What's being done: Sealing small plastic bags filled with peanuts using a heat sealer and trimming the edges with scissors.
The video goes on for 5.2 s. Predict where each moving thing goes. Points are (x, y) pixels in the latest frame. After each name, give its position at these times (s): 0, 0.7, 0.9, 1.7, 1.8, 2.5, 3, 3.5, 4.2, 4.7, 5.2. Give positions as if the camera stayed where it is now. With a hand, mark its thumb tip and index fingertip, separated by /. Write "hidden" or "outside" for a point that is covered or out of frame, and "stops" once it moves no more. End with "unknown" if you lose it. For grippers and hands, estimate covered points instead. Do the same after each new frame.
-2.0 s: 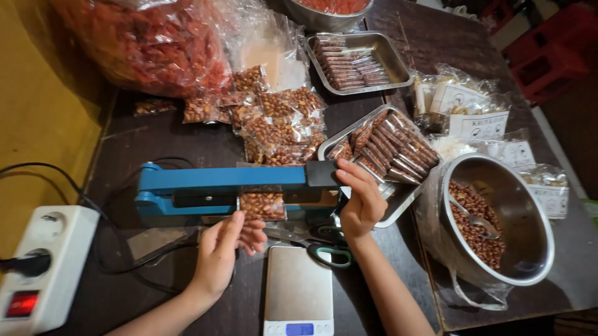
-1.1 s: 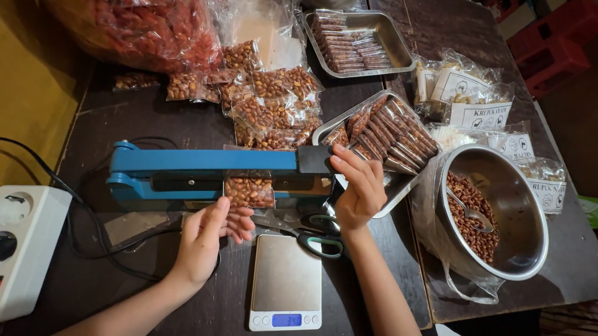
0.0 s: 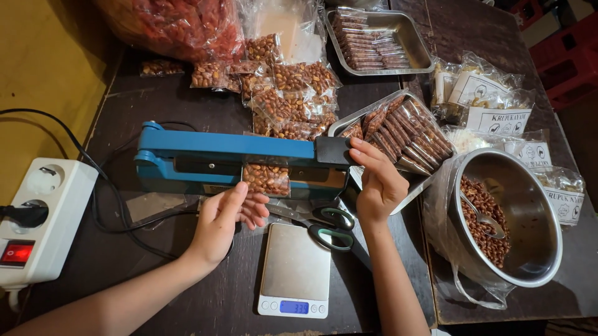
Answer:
right hand: (374, 159)/(349, 154) (372, 162)/(349, 154) (372, 162)/(350, 154) (367, 165)/(350, 152) stops

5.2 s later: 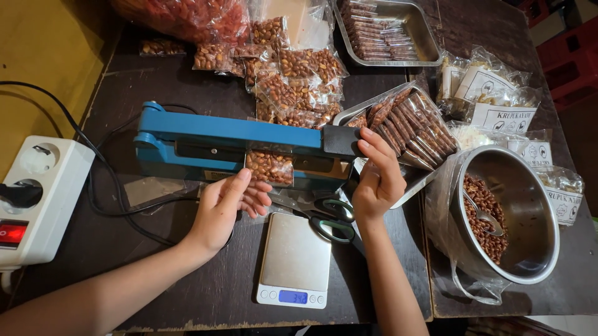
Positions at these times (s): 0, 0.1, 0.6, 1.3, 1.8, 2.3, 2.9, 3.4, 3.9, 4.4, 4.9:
small clear bag of peanuts: (269, 165) (270, 165) (269, 166) (268, 166) (269, 165) (269, 164) (269, 165) (269, 165) (271, 165) (275, 170) (280, 175)
left hand: (246, 170)/(269, 189) (246, 171)/(269, 189) (246, 171)/(269, 189) (247, 171)/(269, 189) (246, 171)/(268, 189) (246, 171)/(268, 188) (246, 170)/(269, 189) (246, 171)/(269, 189) (249, 173)/(265, 193) (253, 177)/(266, 196) (257, 182)/(269, 200)
right hand: (374, 161)/(358, 143) (374, 161)/(358, 144) (375, 159)/(359, 144) (377, 153)/(357, 145) (377, 155)/(356, 144) (375, 155)/(357, 145) (375, 159)/(358, 145) (377, 160)/(359, 140) (383, 166)/(366, 145) (387, 167)/(366, 151) (382, 165)/(356, 157)

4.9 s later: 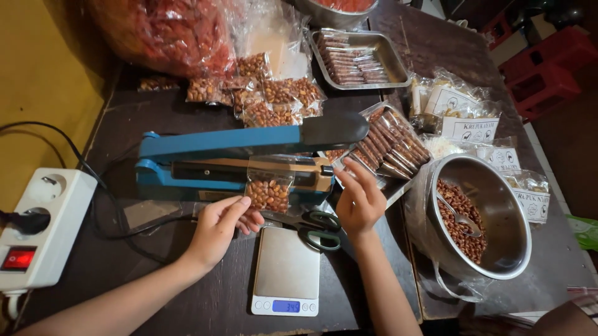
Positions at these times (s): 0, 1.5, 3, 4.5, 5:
small clear bag of peanuts: (268, 191) (274, 192) (272, 208) (267, 217) (265, 217)
left hand: (247, 199)/(259, 215) (255, 208)/(266, 228) (263, 217)/(272, 203) (267, 220)/(270, 215) (267, 218)/(269, 215)
right hand: (356, 176)/(333, 170) (335, 197)/(317, 191) (294, 207)/(288, 199) (279, 218)/(286, 188) (278, 219)/(287, 187)

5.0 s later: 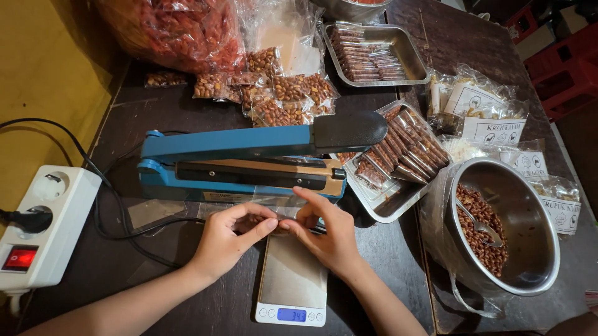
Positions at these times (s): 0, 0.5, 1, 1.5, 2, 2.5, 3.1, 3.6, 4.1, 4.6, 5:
small clear bag of peanuts: (271, 221) (270, 220) (265, 222) (262, 220) (262, 220) (259, 220) (243, 216) (253, 224) (258, 228) stops
black and teal scissors: (316, 230) (316, 230) (317, 230) (316, 231) (320, 234) (334, 226) (338, 223) (326, 234) stops
left hand: (273, 223)/(275, 219) (275, 224)/(277, 219) (274, 220)/(276, 213) (270, 215)/(271, 211) (273, 218)/(273, 213) (267, 212)/(268, 209) (242, 204)/(243, 201) (260, 214)/(261, 211) (266, 217)/(269, 215) stops
right hand: (284, 224)/(295, 191) (287, 223)/(293, 194) (326, 226)/(324, 219) (339, 245)/(326, 218) (335, 250)/(321, 218) (353, 238)/(331, 211) (350, 266)/(331, 210) (344, 274)/(322, 227) (338, 273)/(319, 226) stops

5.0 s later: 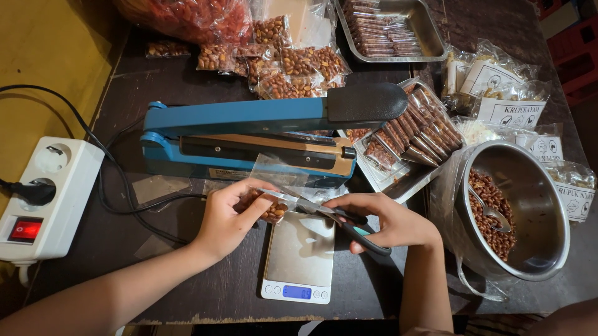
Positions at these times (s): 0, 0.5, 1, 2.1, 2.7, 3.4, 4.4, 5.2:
right hand: (346, 250)/(323, 206) (349, 251)/(325, 209) (350, 253)/(324, 209) (350, 251)/(326, 211) (350, 250)/(327, 210) (349, 248)/(327, 210) (344, 238)/(327, 210) (346, 236)/(332, 209)

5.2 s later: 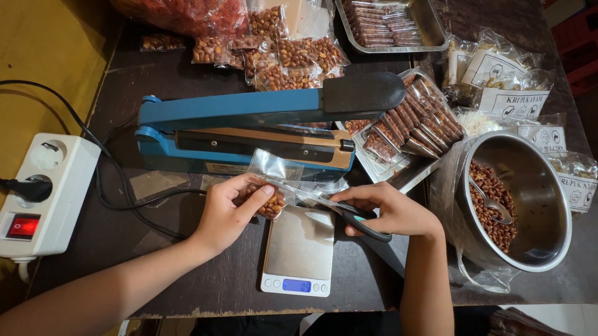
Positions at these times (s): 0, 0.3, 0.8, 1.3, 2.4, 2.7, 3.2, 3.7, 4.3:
small clear bag of peanuts: (265, 199) (265, 199) (266, 200) (269, 201) (272, 204) (271, 204) (271, 204) (276, 201) (287, 222)
black and teal scissors: (334, 206) (335, 207) (337, 207) (333, 207) (331, 205) (333, 205) (322, 202) (323, 200) (312, 193)
left hand: (273, 184)/(277, 189) (268, 183)/(274, 191) (270, 183)/(276, 190) (274, 186)/(278, 194) (277, 186)/(283, 191) (276, 186)/(284, 190) (276, 186)/(283, 189) (277, 190)/(287, 187) (286, 209)/(294, 199)
right hand: (345, 229)/(330, 202) (345, 229)/(328, 200) (349, 228)/(333, 202) (345, 230)/(329, 203) (339, 230)/(325, 198) (336, 229)/(331, 198) (333, 212)/(323, 193) (329, 193)/(326, 182) (312, 216)/(312, 227)

